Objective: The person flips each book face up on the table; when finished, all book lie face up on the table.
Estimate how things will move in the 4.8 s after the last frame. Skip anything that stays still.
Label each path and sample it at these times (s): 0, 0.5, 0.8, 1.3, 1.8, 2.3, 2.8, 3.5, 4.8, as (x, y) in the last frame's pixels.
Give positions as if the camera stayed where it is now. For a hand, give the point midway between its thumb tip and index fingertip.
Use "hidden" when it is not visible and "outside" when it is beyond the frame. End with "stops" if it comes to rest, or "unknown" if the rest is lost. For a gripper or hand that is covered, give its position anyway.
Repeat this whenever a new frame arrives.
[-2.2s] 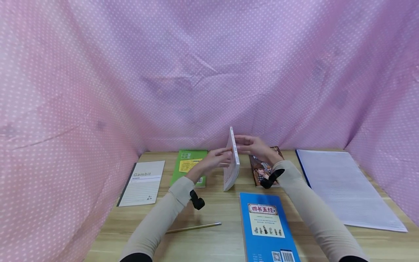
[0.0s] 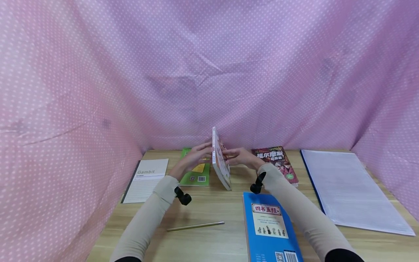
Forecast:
white book with orange cartoon cat: (221, 160) (218, 161) (217, 162) (214, 163) (212, 164) (211, 165) (214, 165) (221, 166) (230, 167)
left hand: (212, 146) (207, 147) (204, 148) (199, 151) (195, 156) (193, 157) (195, 160) (202, 161) (210, 165)
right hand: (223, 158) (223, 160) (223, 162) (223, 164) (222, 165) (223, 166) (225, 166) (232, 167) (241, 166)

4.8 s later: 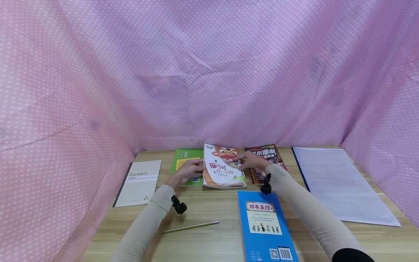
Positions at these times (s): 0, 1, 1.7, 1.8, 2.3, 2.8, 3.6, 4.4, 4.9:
left hand: (203, 164) (206, 167) (206, 168) (206, 168) (207, 167) (210, 168) (210, 170) stops

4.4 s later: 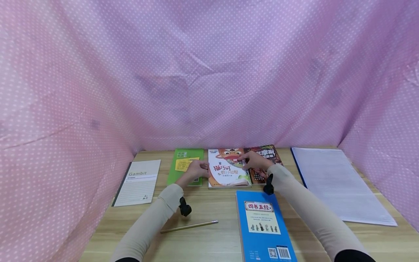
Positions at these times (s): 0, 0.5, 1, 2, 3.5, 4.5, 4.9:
left hand: (209, 172) (209, 173) (209, 173) (188, 168) (169, 174) (166, 177) (166, 179)
right hand: (239, 165) (239, 166) (239, 166) (224, 165) (199, 172) (196, 171) (197, 168)

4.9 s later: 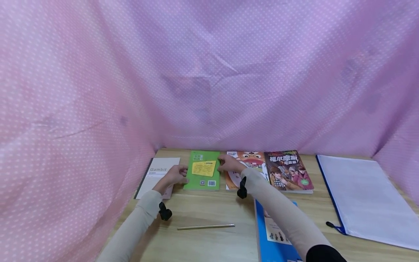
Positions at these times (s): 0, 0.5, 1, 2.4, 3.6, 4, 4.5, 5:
right hand: (216, 168) (217, 160) (217, 159) (218, 156) (219, 152) (220, 155) (220, 160) (220, 162)

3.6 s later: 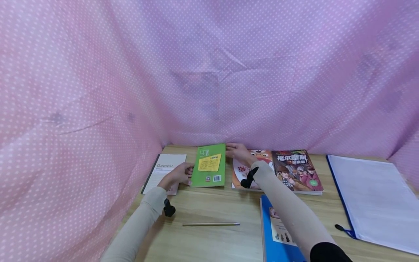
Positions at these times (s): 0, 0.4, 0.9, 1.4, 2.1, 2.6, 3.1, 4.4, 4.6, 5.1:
left hand: (191, 175) (191, 176) (191, 175) (194, 176) (204, 175) (207, 174) (211, 172) (215, 163) (216, 162) (217, 157)
right hand: (225, 149) (226, 152) (225, 157) (226, 158) (226, 157) (225, 157) (226, 157) (223, 152) stops

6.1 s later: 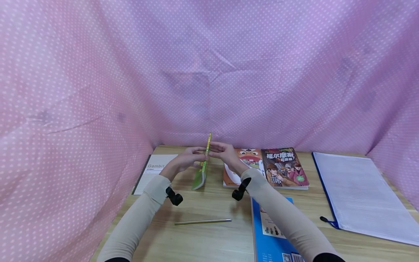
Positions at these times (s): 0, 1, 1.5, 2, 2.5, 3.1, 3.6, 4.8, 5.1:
green book with yellow panel: (202, 164) (198, 161) (195, 161) (193, 160) (190, 161) (187, 162) (185, 162) stops
left hand: (205, 154) (195, 150) (191, 150) (187, 149) (182, 149) (177, 150) (174, 151) (171, 156) (170, 158)
right hand: (207, 149) (201, 152) (199, 154) (197, 158) (195, 161) (192, 164) (191, 166) (191, 169) (193, 170)

